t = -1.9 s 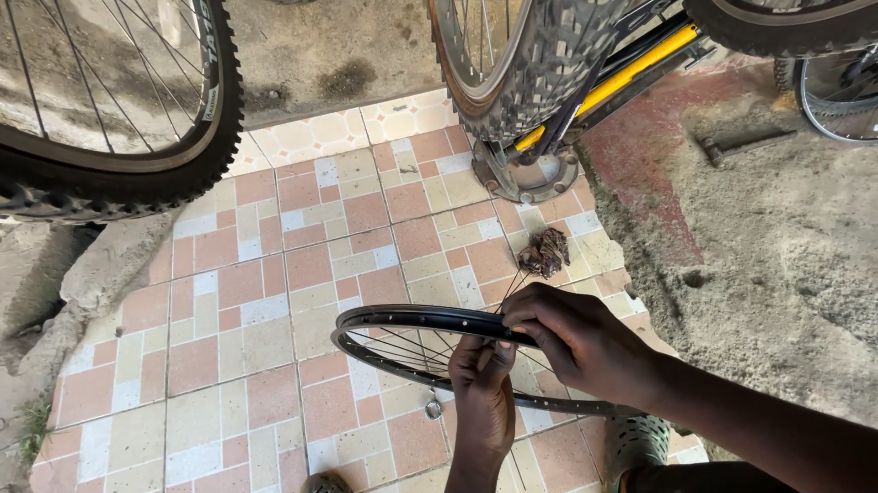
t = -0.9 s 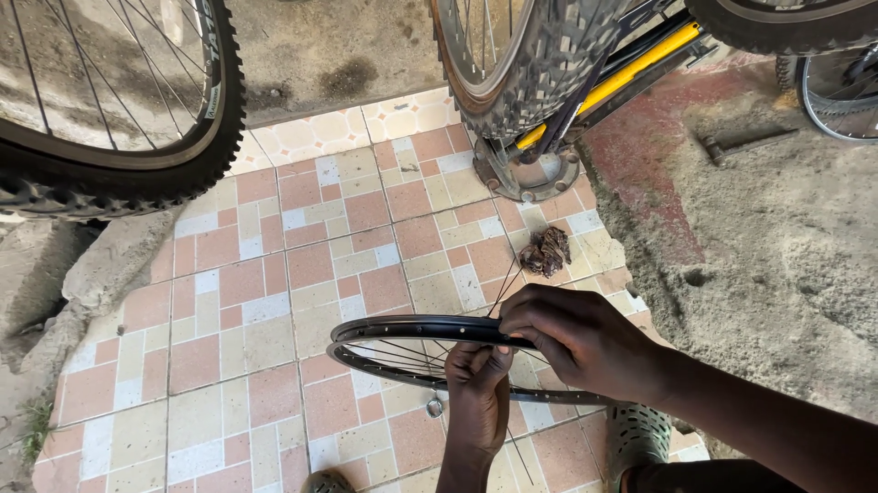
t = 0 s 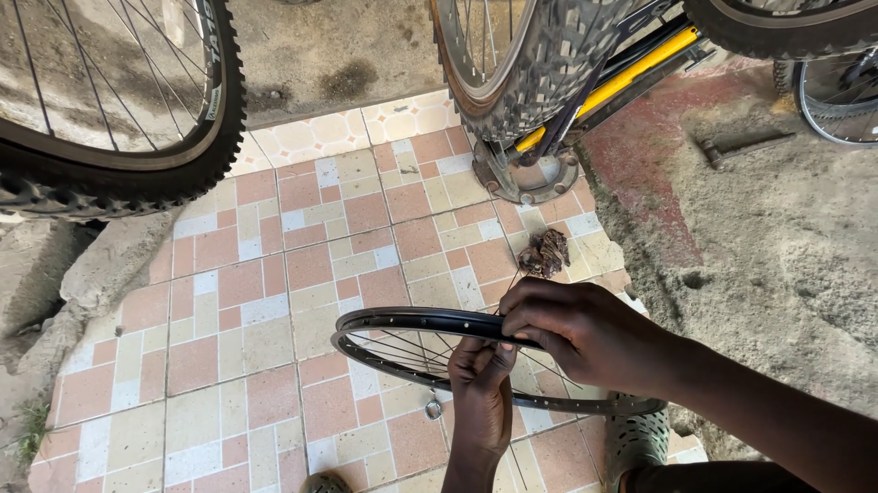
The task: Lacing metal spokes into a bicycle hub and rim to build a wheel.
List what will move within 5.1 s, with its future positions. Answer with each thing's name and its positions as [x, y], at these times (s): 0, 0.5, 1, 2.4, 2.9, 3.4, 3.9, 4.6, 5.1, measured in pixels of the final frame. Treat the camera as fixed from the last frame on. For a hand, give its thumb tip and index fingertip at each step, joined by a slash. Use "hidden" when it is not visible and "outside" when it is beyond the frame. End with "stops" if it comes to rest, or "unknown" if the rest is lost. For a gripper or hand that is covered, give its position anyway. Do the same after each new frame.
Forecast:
left hand: [513, 341]/[512, 323] [516, 339]/[515, 318] [518, 348]/[506, 318] [505, 331]/[508, 335] [504, 336]/[500, 323] [503, 333]/[499, 324] [508, 340]/[500, 333] [508, 339]/[508, 344] [507, 336]/[513, 333]
right hand: [524, 330]/[506, 333] [530, 330]/[496, 326] [505, 350]/[509, 333] [526, 325]/[496, 326] [529, 329]/[500, 331] [526, 328]/[491, 328] [524, 325]/[502, 326] [526, 332]/[497, 330] [534, 330]/[499, 329]

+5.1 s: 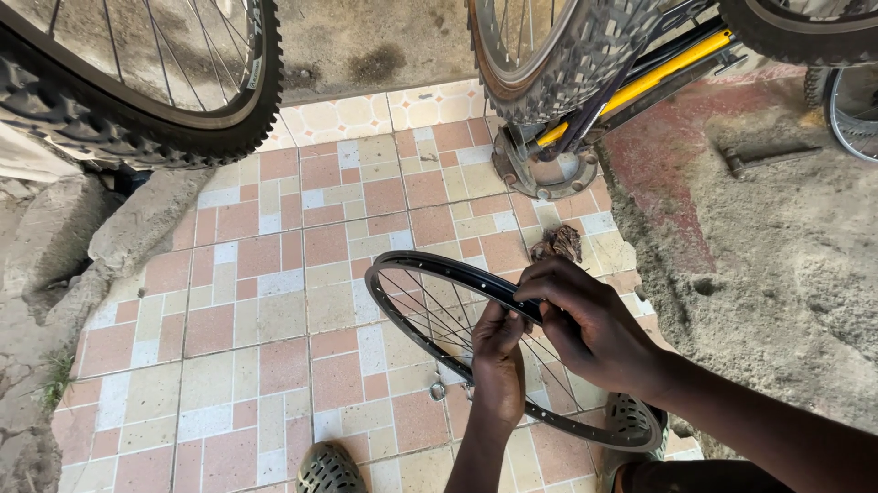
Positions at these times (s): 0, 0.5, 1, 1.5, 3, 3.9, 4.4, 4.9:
black bicycle wheel rim with hub and spokes: [512, 351] [512, 351] [513, 350] [511, 348] [499, 328] [492, 299] [482, 306] [469, 305]
left hand: [522, 312]/[527, 310] [528, 312]/[533, 300] [521, 311]/[527, 315] [518, 310]/[520, 310] [487, 282]/[497, 286] [501, 277]/[509, 278] [486, 284]/[490, 260] [503, 299]/[487, 273]
right hand: [549, 306]/[516, 302] [550, 306]/[519, 300] [549, 304]/[520, 297] [547, 301]/[521, 293] [522, 447]/[561, 451] [473, 437]/[476, 434] [489, 408]/[487, 403] [488, 406]/[480, 405]

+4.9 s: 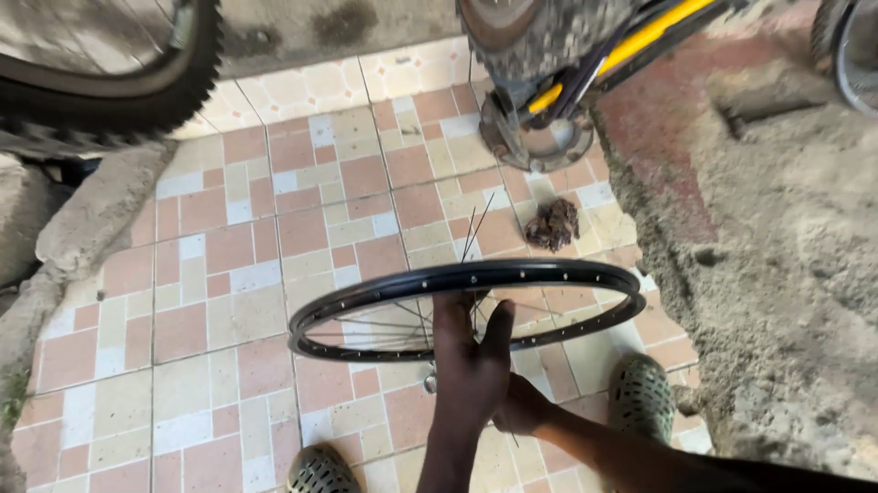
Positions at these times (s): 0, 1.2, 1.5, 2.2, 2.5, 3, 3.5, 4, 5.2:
black bicycle wheel rim with hub and spokes: [466, 311] [468, 339] [472, 339] [462, 369] [464, 372] [463, 363] stops
small metal spoke nipple: hidden [547, 284] [545, 281] [552, 291] [552, 274] [538, 330] hidden hidden hidden
left hand: [507, 302]/[486, 272] [471, 295]/[466, 311] [485, 314]/[487, 303] [536, 348]/[549, 337] [567, 370]/[563, 342] [521, 343]/[536, 316] [515, 344]/[540, 326] [493, 327]/[492, 355] [517, 336]/[521, 327]
right hand: [490, 407]/[481, 406] [554, 281]/[556, 281] [561, 287]/[555, 279] [549, 298]/[552, 289] [552, 281]/[558, 275] [550, 341]/[541, 321] [528, 334]/[513, 332] [541, 327]/[522, 322] [552, 333]/[527, 341]

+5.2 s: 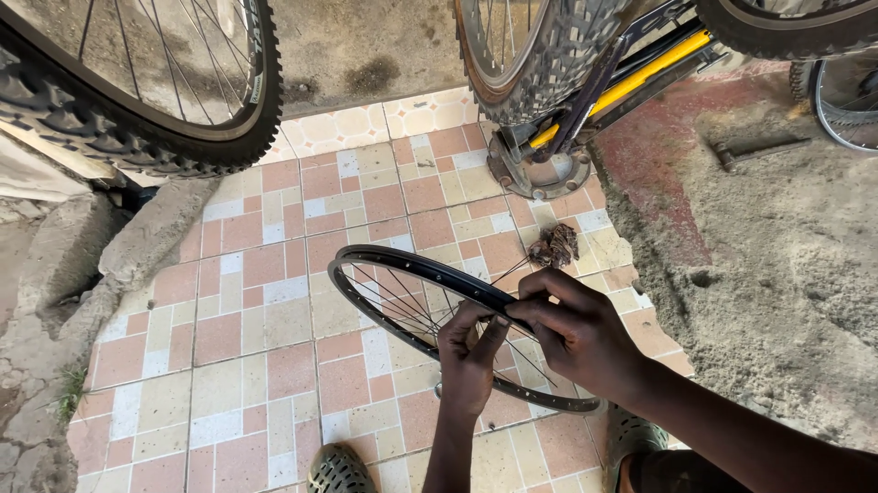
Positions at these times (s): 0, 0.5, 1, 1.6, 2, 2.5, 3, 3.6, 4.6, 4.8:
right hand: [532, 310]/[511, 313] [526, 319]/[511, 317] [525, 308]/[513, 303] [518, 307]/[507, 306] [528, 319]/[510, 323] [527, 307]/[515, 309] [525, 308]/[515, 314] [540, 309]/[522, 314] [513, 308]/[519, 305] [522, 314]/[521, 305]

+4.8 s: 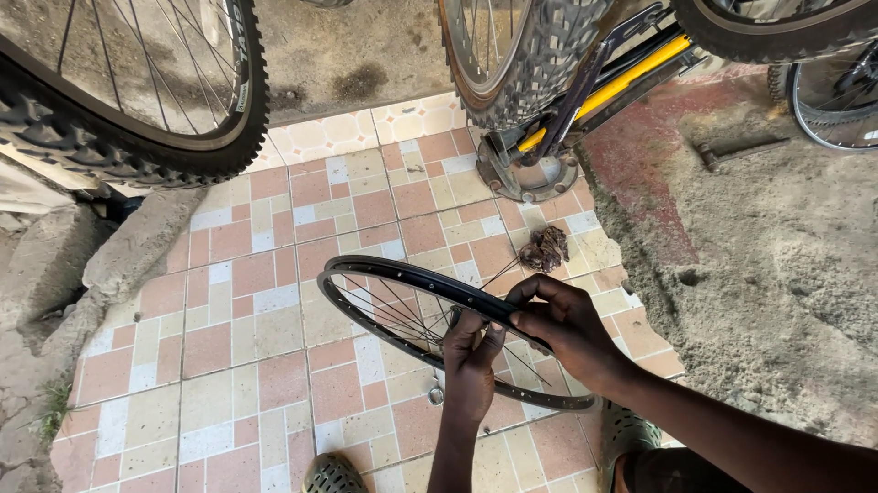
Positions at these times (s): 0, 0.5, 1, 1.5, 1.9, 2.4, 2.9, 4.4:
black bicycle wheel rim with hub and spokes: [457, 333] [460, 331] [462, 330] [461, 329] [460, 330] [461, 330] [460, 330] [423, 319]
left hand: [500, 321]/[508, 320] [506, 320]/[516, 310] [511, 317]/[516, 302] [505, 314]/[512, 307] [513, 318]/[512, 310] [510, 319]/[520, 306] [504, 316]/[507, 295] [413, 279]/[418, 250]
right hand: [512, 319]/[511, 310] [521, 308]/[521, 311] [521, 306]/[521, 310] [521, 305]/[520, 307] [519, 306]/[520, 307] [519, 306]/[519, 306] [517, 305]/[516, 304] [460, 383]/[470, 398]

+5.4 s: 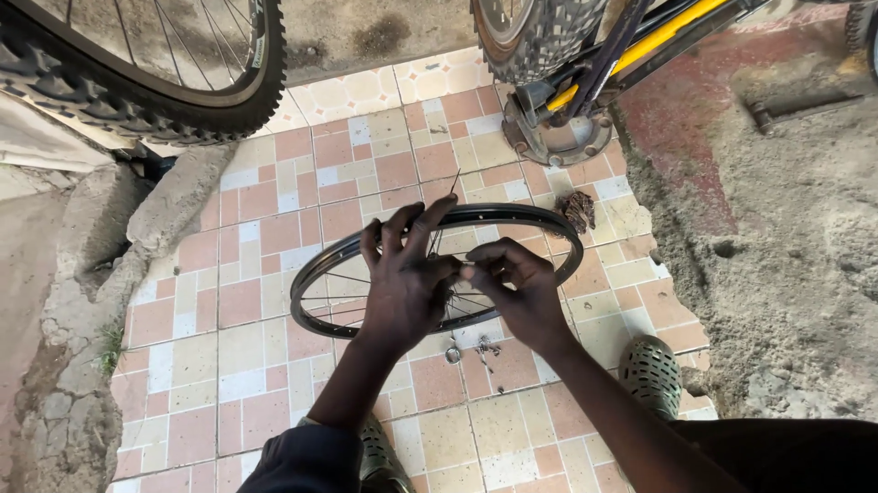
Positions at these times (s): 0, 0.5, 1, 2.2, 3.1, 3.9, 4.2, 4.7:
black bicycle wheel rim with hub and spokes: [438, 271] [433, 267] [430, 267] [432, 278] [429, 275] [467, 277] [470, 283] [446, 281]
small metal spoke nipple: [464, 264] [435, 257] [434, 260] hidden hidden hidden hidden hidden
left hand: [468, 275]/[457, 274] [439, 266]/[431, 270] [436, 268]/[428, 271] [426, 262]/[419, 264] [431, 256]/[425, 257] [441, 271]/[450, 270] [449, 283]/[455, 284] [430, 264]/[420, 263]
right hand: [463, 270]/[468, 259] [442, 299]/[439, 294] [457, 295]/[458, 287] [481, 282]/[475, 276] [511, 269]/[516, 274] [489, 263]/[511, 268] [501, 280]/[518, 291] [548, 292]/[549, 297]

